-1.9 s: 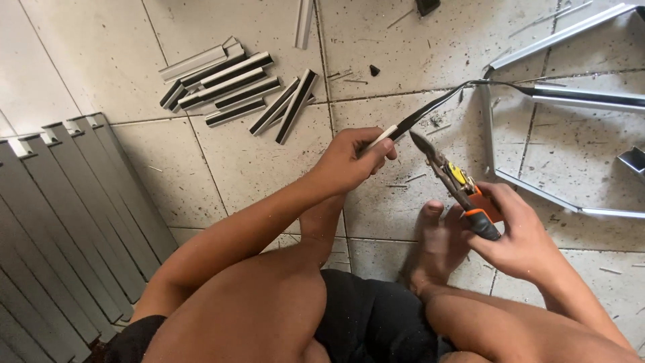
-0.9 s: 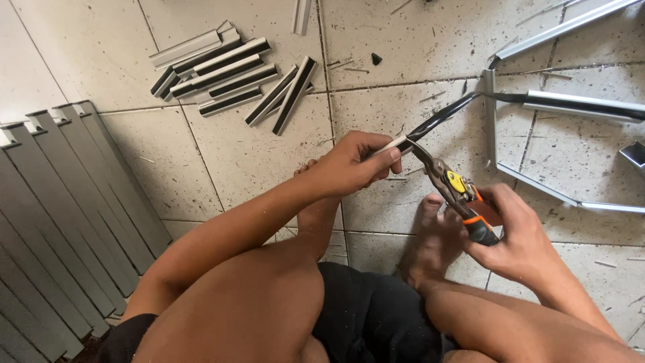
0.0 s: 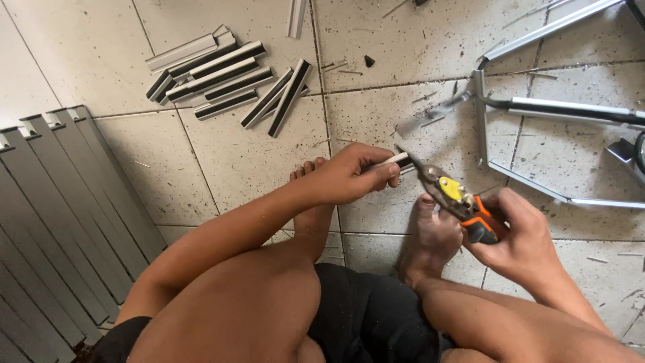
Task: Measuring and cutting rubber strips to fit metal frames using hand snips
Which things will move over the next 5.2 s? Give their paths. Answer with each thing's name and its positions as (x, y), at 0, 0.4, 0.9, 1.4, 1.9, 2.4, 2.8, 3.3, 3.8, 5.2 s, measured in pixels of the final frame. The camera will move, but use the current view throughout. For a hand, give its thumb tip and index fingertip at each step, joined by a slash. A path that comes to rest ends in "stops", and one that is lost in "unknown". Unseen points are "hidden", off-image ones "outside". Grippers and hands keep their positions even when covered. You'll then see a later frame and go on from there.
snips with orange and black handles: (451, 191) (468, 205) (491, 231) (532, 261) stops
long black rubber strip: (438, 113) (438, 113) (438, 113) (438, 113) (466, 87) (417, 222) (405, 232) (578, 181) (554, 136) (540, 107)
short aluminium channel: (391, 164) (380, 137) (336, 114) (308, 103) (278, 90) stops
short aluminium channel: (572, 111) (572, 111) (572, 111) (572, 111) (549, 120) (520, 206) (511, 197) (487, 194) (462, 169) (435, 167)
short aluminium channel: hidden hidden outside outside outside (625, 183) (628, 160) outside (633, 103) outside
left hand: (395, 171)/(391, 188) (391, 138)/(407, 115) (349, 123)/(363, 94) (323, 79)/(326, 49) (457, 113)/(491, 84) (551, 218)/(535, 225) (512, 213)/(501, 226) (489, 209)/(473, 223) (465, 179)/(440, 194) (431, 177)/(419, 196)
right hand: (469, 235)/(480, 214) (472, 250)/(490, 224) (472, 266)/(528, 233) (628, 138)/(616, 138) (630, 149)/(614, 159) (583, 214)/(580, 214) (576, 193)/(580, 194) (607, 173)/(611, 175) (525, 144)/(519, 142) (538, 122)/(524, 114)

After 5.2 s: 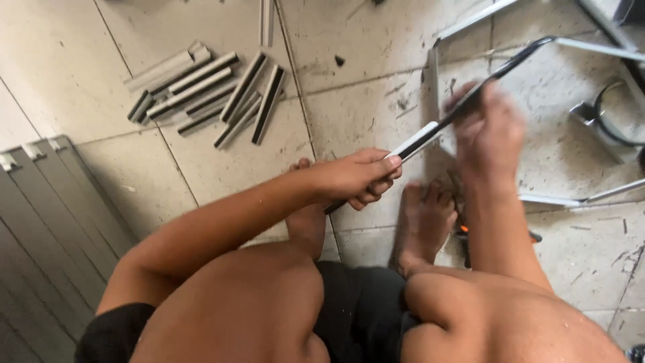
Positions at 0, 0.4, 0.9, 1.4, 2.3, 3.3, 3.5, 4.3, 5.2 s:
long black rubber strip: (484, 84) (473, 92) (484, 89) (487, 88) (476, 79) (452, 81) (453, 82) (455, 81) (442, 91)
short aluminium channel: (401, 153) (404, 152) (420, 153) (420, 162) (417, 165) (414, 147) (417, 148) (418, 149) (394, 156)
short aluminium channel: (600, 48) (580, 57) hidden hidden hidden hidden hidden hidden (574, 55)
left hand: (397, 162)/(389, 181) (411, 142)/(400, 172) (424, 147)/(412, 180) (426, 154)/(416, 185) (423, 155)/(416, 186) (414, 138)/(411, 174) (418, 141)/(412, 177) (422, 145)/(419, 179) (405, 140)/(420, 153)
right hand: (487, 99)/(475, 94) (437, 127)/(433, 135) (455, 115)/(449, 119) (467, 104)/(458, 108) (457, 94)/(455, 100) (434, 110)/(423, 117) (438, 105)/(427, 112) (443, 107)/(429, 114) (458, 245)/(488, 215)

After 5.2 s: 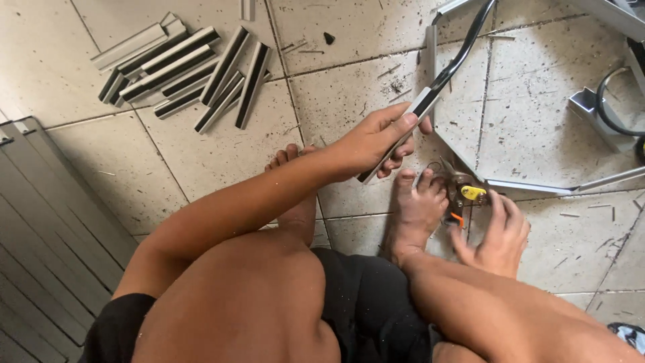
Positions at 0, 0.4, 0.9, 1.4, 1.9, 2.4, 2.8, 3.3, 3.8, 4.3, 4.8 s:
snips with orange and black handles: (471, 195) (468, 200) (471, 182) (466, 179) (468, 185) (464, 185) (461, 185) (457, 215) (465, 221) stops
long black rubber strip: (459, 58) (466, 57) (471, 79) (472, 82) (470, 84) (468, 81) (465, 49) (465, 49) (465, 49) (491, 134) (598, 192)
short aluminium channel: (398, 133) (397, 143) (402, 131) (406, 137) (404, 145) (405, 143) (407, 149) (349, 100) (259, 52) (266, 88) (266, 88)
short aluminium channel: (610, 15) (610, 15) (610, 15) (610, 15) (610, 15) (610, 15) (610, 15) (610, 15) (610, 15) (573, 89) (519, 213)
left hand: (412, 116)/(428, 130) (409, 130)/(428, 122) (415, 131)/(407, 150) (417, 138)/(410, 155) (414, 149)/(403, 161) (415, 149)/(404, 165) (414, 154)/(409, 168) (357, 105)/(370, 93) (298, 59)/(313, 43) (409, 78)/(429, 47) (520, 209)/(535, 197)
right hand: (458, 226)/(491, 195) (456, 245)/(504, 207) (464, 231)/(486, 188) (468, 229)/(483, 185) (475, 223)/(490, 199) (463, 226)/(485, 205) (461, 226)/(484, 214) (468, 247)/(480, 216) (595, 97)/(622, 56) (622, 72)/(625, 72) (540, 199)/(550, 200)

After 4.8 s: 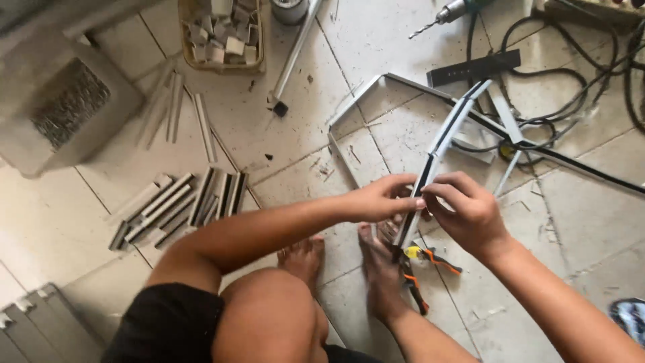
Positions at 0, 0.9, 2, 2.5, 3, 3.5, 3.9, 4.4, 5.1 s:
snips with orange and black handles: (411, 253) (411, 253) (411, 253) (411, 253) (411, 253) (411, 253) (411, 253) (411, 253) (428, 247)
long black rubber strip: (426, 169) (421, 123) (389, 103) (377, 99) (378, 102) (377, 103) (376, 103) (376, 101) (375, 130)
short aluminium channel: (413, 207) (388, 174) (375, 157) (371, 155) (371, 156) (370, 154) (369, 152) (368, 152) (351, 183)
short aluminium channel: (450, 123) (476, 75) hidden hidden hidden hidden hidden hidden hidden
left hand: (421, 207)/(430, 197) (390, 177)/(389, 192) (381, 165)/(383, 180) (378, 163)/(381, 179) (378, 159)/(378, 180) (377, 155)/(377, 183) (375, 152)/(376, 181) (376, 154)/(377, 182) (364, 180)/(371, 179)
right hand: (427, 195)/(426, 191) (461, 105)/(459, 109) (398, 133)/(397, 137) (398, 123)/(397, 127) (394, 123)/(396, 132) (395, 122)/(398, 131) (395, 120)/(399, 128) (395, 120)/(398, 129) (422, 288)/(448, 235)

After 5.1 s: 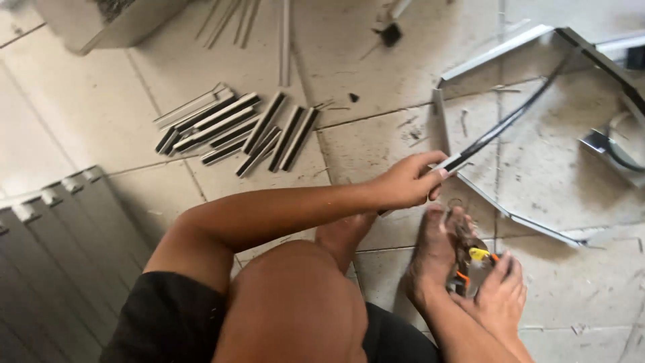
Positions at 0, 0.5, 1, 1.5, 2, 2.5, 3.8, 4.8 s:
snips with orange and black handles: (477, 256) (509, 250) (501, 220) (496, 215) (487, 201) (476, 252) (470, 263) (470, 263)
long black rubber strip: (499, 128) (496, 143) (494, 135) (491, 130) (461, 119) (461, 119) (554, 206) (640, 270)
short aluminium channel: (428, 176) (431, 182) (434, 180) (435, 176) (431, 179) (381, 171) (226, 146) (226, 146)
short aluminium channel: hidden hidden hidden (593, 62) (593, 62) (593, 62) (514, 221) (586, 274)
left hand: (441, 174)/(450, 174) (447, 182)/(450, 188) (441, 179)/(438, 188) (440, 178)/(438, 189) (436, 186)/(434, 192) (388, 179)/(402, 167) (543, 223)/(521, 226) (547, 261)/(536, 271)
right hand: (450, 291)/(504, 251) (501, 295)/(523, 259) (501, 277)/(517, 231) (500, 265)/(512, 237) (490, 252)/(504, 217) (488, 299)/(495, 255) (532, 187)/(538, 175) outside

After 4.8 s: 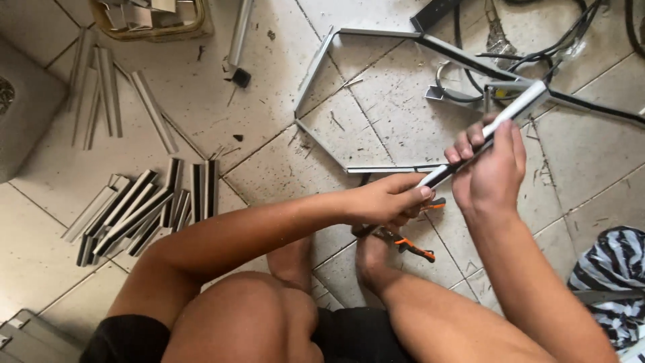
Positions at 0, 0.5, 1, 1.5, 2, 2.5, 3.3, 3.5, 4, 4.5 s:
long black rubber strip: (451, 168) (428, 128) (383, 109) (391, 100) (375, 113) (379, 116) (378, 115) (380, 114) stops
short aluminium channel: (418, 190) (383, 183) (366, 167) (375, 160) (368, 166) (372, 169) (372, 169) stops
short aluminium channel: (507, 116) (488, 38) (382, 60) (381, 73) (372, 85) (375, 94) stops
left hand: (426, 194)/(424, 205) (402, 173)/(405, 188) (381, 149)/(388, 159) (374, 192)/(381, 188) (382, 195)/(374, 196) (389, 207)/(377, 197) (378, 216)/(385, 185) (374, 215)/(382, 180) (377, 217)/(383, 175) (373, 219)/(384, 170)
right hand: (507, 119)/(492, 119) (485, 46)/(465, 54) (391, 121)/(382, 122) (394, 114)/(385, 119) (375, 130)/(366, 131) (379, 136)/(373, 140) (378, 134)/(371, 135) (379, 134)/(371, 132) stops

